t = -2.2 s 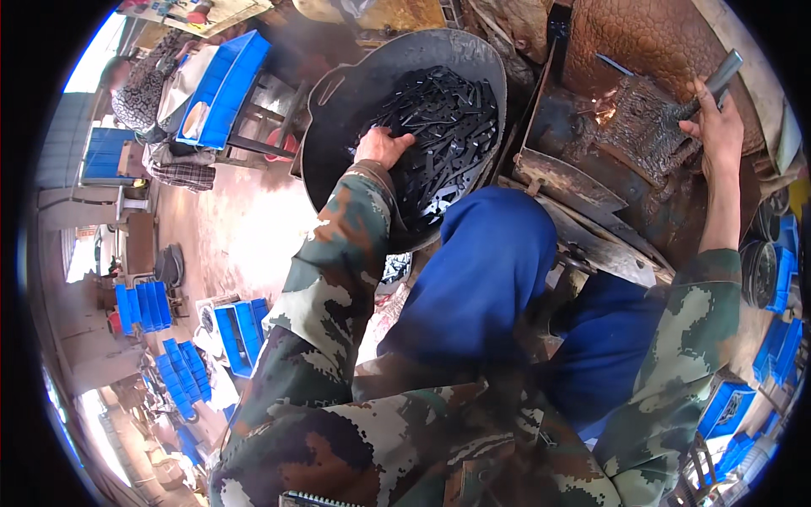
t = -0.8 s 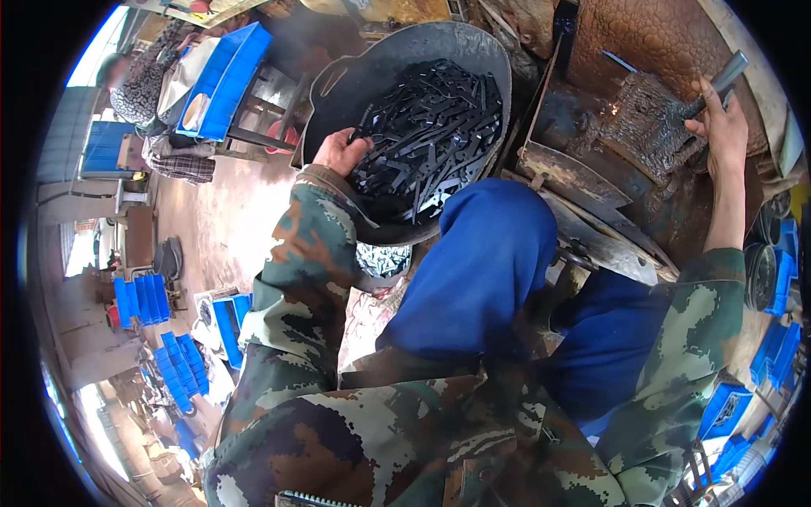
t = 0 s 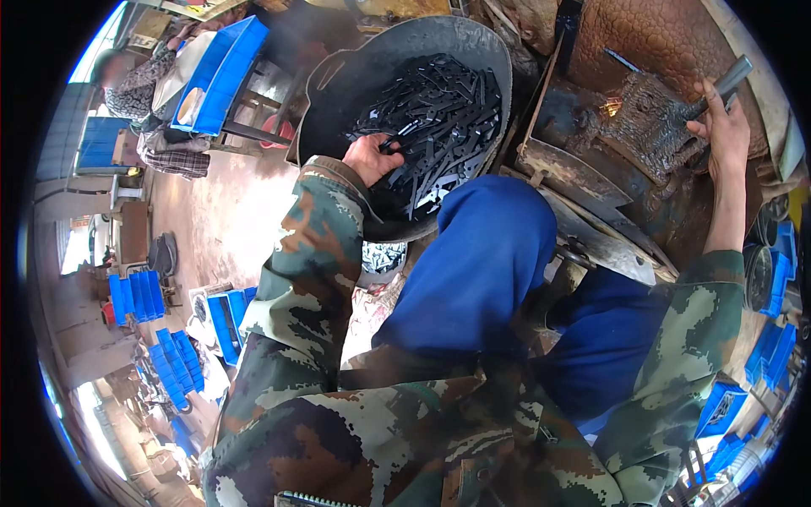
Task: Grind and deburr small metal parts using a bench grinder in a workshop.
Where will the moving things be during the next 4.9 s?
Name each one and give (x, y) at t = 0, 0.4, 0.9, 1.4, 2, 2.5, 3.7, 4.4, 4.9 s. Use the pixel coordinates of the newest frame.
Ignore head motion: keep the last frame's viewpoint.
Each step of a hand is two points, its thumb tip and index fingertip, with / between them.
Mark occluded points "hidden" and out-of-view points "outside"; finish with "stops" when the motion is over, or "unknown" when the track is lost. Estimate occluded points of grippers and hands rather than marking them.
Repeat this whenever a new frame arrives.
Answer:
rusty grinding jig with steel lever handle: (678, 118) (679, 118) (677, 116) (684, 115) (695, 98) (735, 99) (729, 93) stops
bunch of black unground plier blanks: (388, 146) (401, 144) (392, 139) (496, 64) (699, 79) (712, 97) (705, 101) (703, 99) (710, 105)
left hand: (400, 160)/(393, 151) (410, 156)/(399, 149) (401, 154)/(399, 145) (481, 87)/(496, 86) (698, 91)/(693, 98) (698, 107)/(692, 108) (696, 112)/(690, 111) (691, 111)/(684, 108) (703, 119)/(696, 104)
right hand: (705, 81)/(700, 82) (706, 81)/(700, 83) (705, 80)/(700, 81) (708, 81)/(704, 81) (711, 90)/(705, 89) (721, 107)/(718, 100) (717, 99)/(715, 89) (714, 96)/(711, 89) (708, 87)/(709, 85)

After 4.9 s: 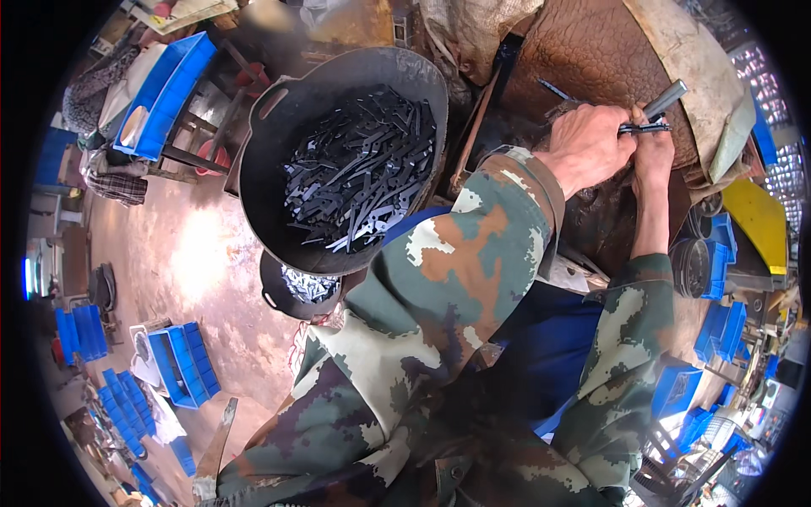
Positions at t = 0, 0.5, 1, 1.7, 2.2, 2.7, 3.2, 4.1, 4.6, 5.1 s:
rusty grinding jig with steel lever handle: (653, 110) (590, 222) (568, 250) (571, 242) (571, 242) (571, 242) (571, 242) (579, 230) (616, 158) (620, 138)
bunch of black unground plier blanks: (636, 128) (601, 111) (562, 154) (617, 144) (573, 120) (558, 155) (560, 130) (547, 91) (605, 107) (614, 109)
bunch of shiny ground plier halves: (659, 123) (633, 183) (590, 256) (636, 196) (636, 202) (641, 208) (639, 225) (656, 175) (663, 148) (662, 126)
left hand: (628, 142)/(622, 128) (600, 128)/(588, 130) (552, 159)/(547, 150) (616, 163)/(610, 171) (564, 133)/(564, 138) (546, 163)/(550, 161) (553, 138)/(545, 136) (545, 106)/(535, 100) (601, 118)/(593, 120) (606, 120)/(597, 121)
right hand: (636, 109)/(637, 107) (583, 235)/(588, 216) (581, 256)/(576, 238) (640, 172)/(632, 160) (643, 180)/(631, 173) (656, 191)/(640, 182) (654, 202)/(638, 197) (567, 258)/(577, 235) (636, 129)/(636, 128) (636, 108)/(636, 111)

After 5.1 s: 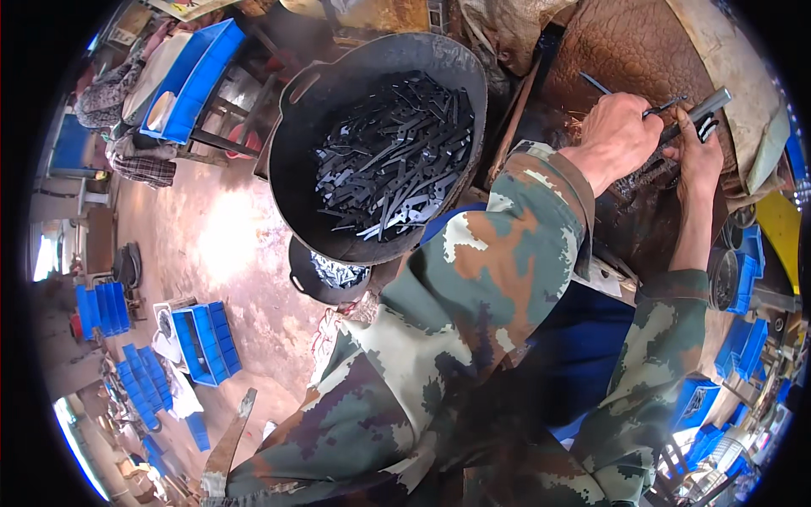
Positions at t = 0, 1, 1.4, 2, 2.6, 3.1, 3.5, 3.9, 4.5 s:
bunch of black unground plier blanks: (659, 109) (413, 94) (409, 97) (391, 89) (397, 101) (391, 125) (379, 139) (376, 142) (349, 140)
left hand: (651, 120)/(641, 120) (413, 107)/(423, 88) (406, 109)/(410, 92) (395, 100)/(392, 83) (402, 120)/(402, 124) (398, 140)/(402, 143) (383, 148)/(381, 136) (385, 156)/(384, 150) (358, 151)/(351, 142)

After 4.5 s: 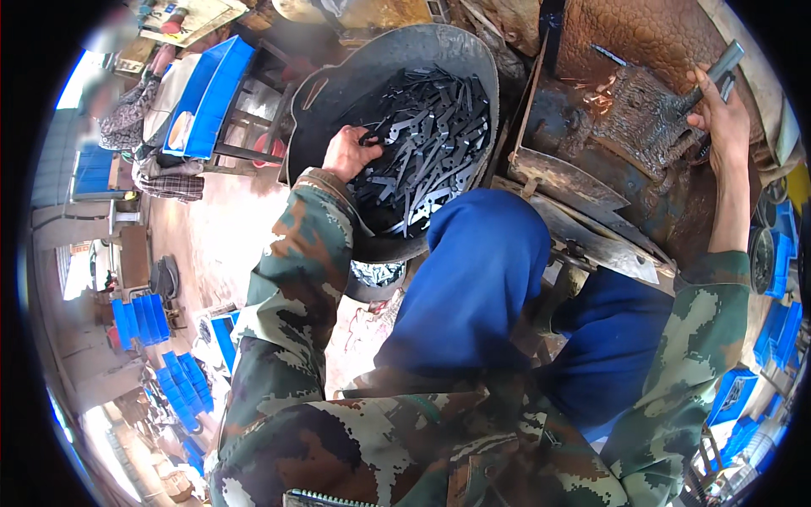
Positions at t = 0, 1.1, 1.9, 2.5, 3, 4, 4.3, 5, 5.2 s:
rusty grinding jig with steel lever handle: (674, 109) (676, 109) (682, 101) (720, 83) (717, 78) (636, 234) stops
bunch of black unground plier blanks: (369, 139) (442, 79) (680, 77) (709, 92) (699, 86) (630, 114) (626, 117) (658, 93) (632, 108)
bunch of shiny ground plier halves: (722, 96) (719, 93) (719, 87) (733, 99) (728, 96) (720, 168) (713, 193) (706, 180) (707, 184)
left hand: (379, 150)/(372, 141) (424, 95)/(448, 95) (682, 92)/(672, 94) (696, 101)/(694, 93) (690, 103)/(678, 101) (625, 121)/(617, 110) (614, 128)/(612, 123) (650, 112)/(648, 122) (621, 116)/(616, 123)
right hand: (698, 73)/(697, 67) (696, 72)/(694, 69) (699, 79)/(695, 70) (706, 82)/(706, 76) (704, 77)/(704, 70) (633, 263)/(631, 239) (687, 188)/(683, 180) (711, 157)/(702, 149) (715, 163)/(702, 159)

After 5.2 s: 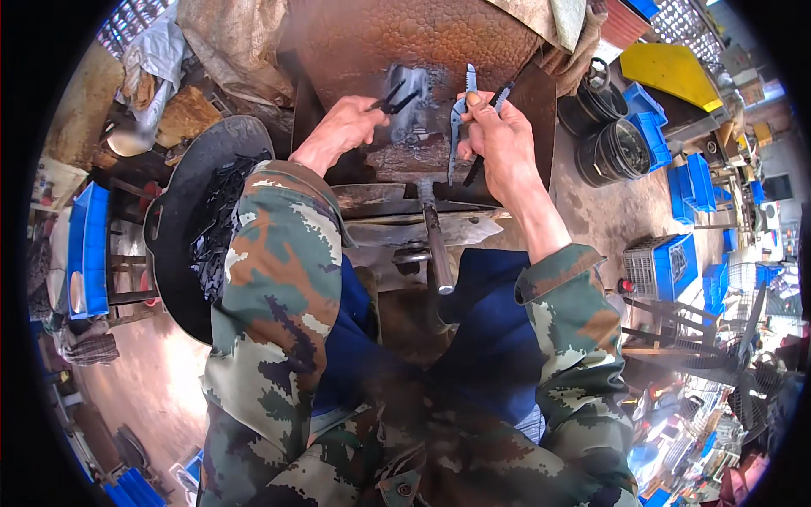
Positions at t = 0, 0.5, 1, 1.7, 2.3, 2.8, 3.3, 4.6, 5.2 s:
rusty grinding jig with steel lever handle: (427, 198) (427, 198) (427, 198) (423, 194) (443, 112) (446, 51) (434, 80) stops
bunch of black unground plier blanks: (393, 101) (403, 126) (386, 101) (370, 95) (411, 56) (413, 51) (294, 67) (210, 251) (195, 232)
bunch of shiny ground plier halves: (478, 119) (493, 124) (511, 129) (498, 100) (487, 76) (479, 30) stops
left hand: (384, 115)/(387, 122) (391, 135)/(399, 126) (380, 110)/(378, 110) (365, 110)/(360, 106) (410, 62)/(409, 67) (411, 66)/(412, 70) (293, 96)/(300, 100) (215, 266)/(209, 249) (203, 237)/(205, 235)
right hand: (473, 96)/(463, 102) (500, 96)/(484, 103) (477, 115)/(478, 127) (455, 243)/(424, 223) (441, 74)/(448, 72) (446, 32)/(449, 40) (441, 32)/(444, 34) stops

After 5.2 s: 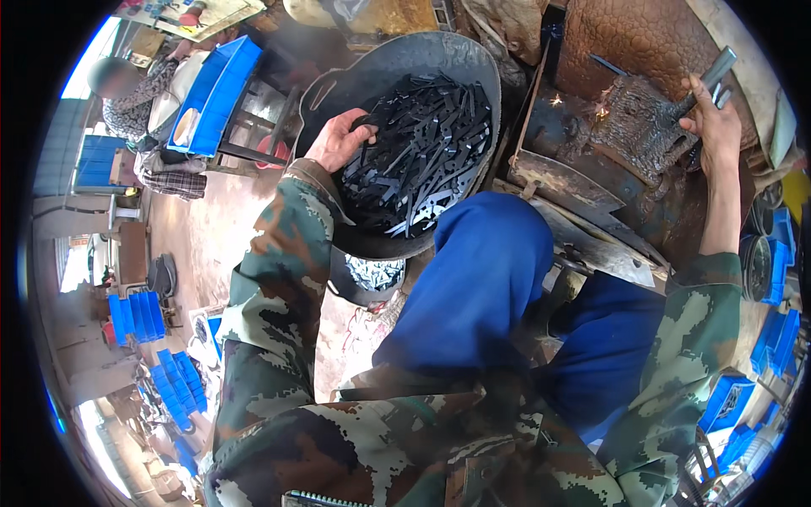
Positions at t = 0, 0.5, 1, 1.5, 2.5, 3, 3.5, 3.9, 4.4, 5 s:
rusty grinding jig with steel lever handle: (669, 114) (668, 117) (676, 132) (697, 107) (711, 96) (706, 93) (705, 95) (704, 92) (663, 120) (664, 115)
bunch of black unground plier blanks: (365, 123) (486, 82) (730, 103) (696, 104) (701, 110) (698, 113) (700, 110) (695, 108) (658, 70) (651, 59)
left hand: (372, 132)/(374, 131) (481, 93)/(479, 106) (719, 123)/(710, 130) (677, 115)/(670, 116) (692, 122)/(680, 120) (687, 128)/(673, 126) (686, 126)/(673, 124) (682, 123)/(670, 121) (656, 87)/(644, 84) (652, 80)/(636, 85)
right hand: (692, 78)/(687, 81) (689, 78)/(685, 81) (695, 91)/(692, 90) (700, 93)/(692, 86) (703, 88)/(696, 88) (700, 83)/(695, 85) (703, 83)/(698, 85) (701, 85)/(697, 86) (688, 75)/(680, 81) (684, 71)/(678, 76)

